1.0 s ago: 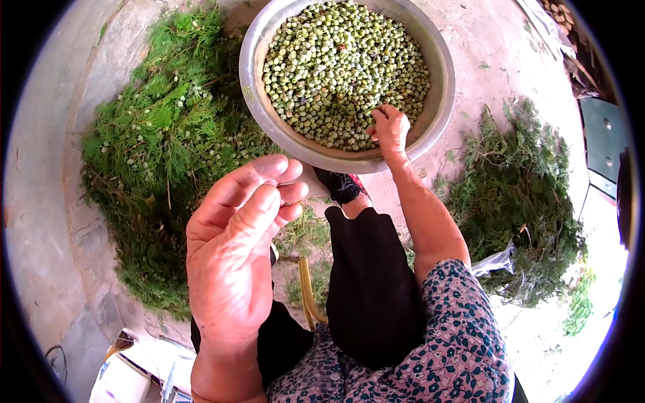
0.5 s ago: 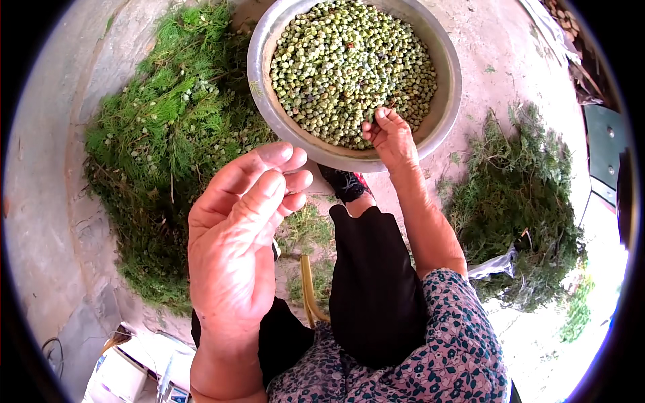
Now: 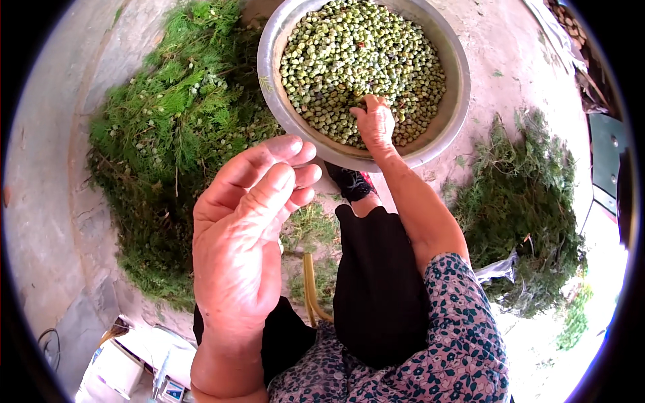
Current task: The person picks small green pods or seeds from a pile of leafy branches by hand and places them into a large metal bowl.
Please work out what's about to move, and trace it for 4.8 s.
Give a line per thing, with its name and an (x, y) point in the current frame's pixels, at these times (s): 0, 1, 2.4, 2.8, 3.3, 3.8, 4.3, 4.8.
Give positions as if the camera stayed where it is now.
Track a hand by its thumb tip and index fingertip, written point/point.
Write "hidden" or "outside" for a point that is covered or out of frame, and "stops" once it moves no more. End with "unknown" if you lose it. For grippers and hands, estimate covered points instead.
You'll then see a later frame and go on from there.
left hand: (281, 163)/(290, 144) (262, 164)/(274, 145) (281, 170)/(294, 147) (287, 179)/(301, 153) (311, 183)/(323, 156) (303, 177)/(311, 155) unknown
right hand: (354, 110)/(364, 103) (386, 116)/(421, 112) (404, 26)/(408, 32) (393, 98)/(421, 93) (370, 90)/(391, 98) (342, 50)/(350, 69) (400, 6)/(388, 10) (392, 82)/(419, 79)

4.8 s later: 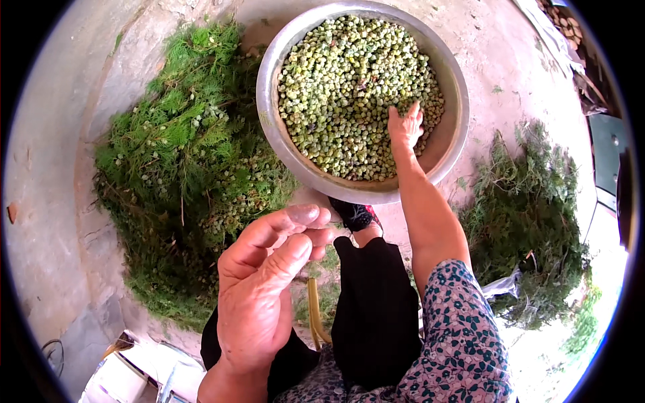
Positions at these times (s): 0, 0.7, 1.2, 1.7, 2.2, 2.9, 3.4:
left hand: (300, 235)/(308, 211) (308, 232)/(320, 208) (299, 238)/(311, 210) (292, 247)/(302, 220) (283, 225)/(292, 202) (312, 182)/(309, 174) (329, 156)/(345, 148)
right hand: (390, 108)/(417, 102) (321, 79)/(339, 78) (312, 64)/(311, 55) (319, 65)/(317, 60) (356, 61)/(354, 62) (328, 170)/(323, 171) (350, 176)/(343, 179)

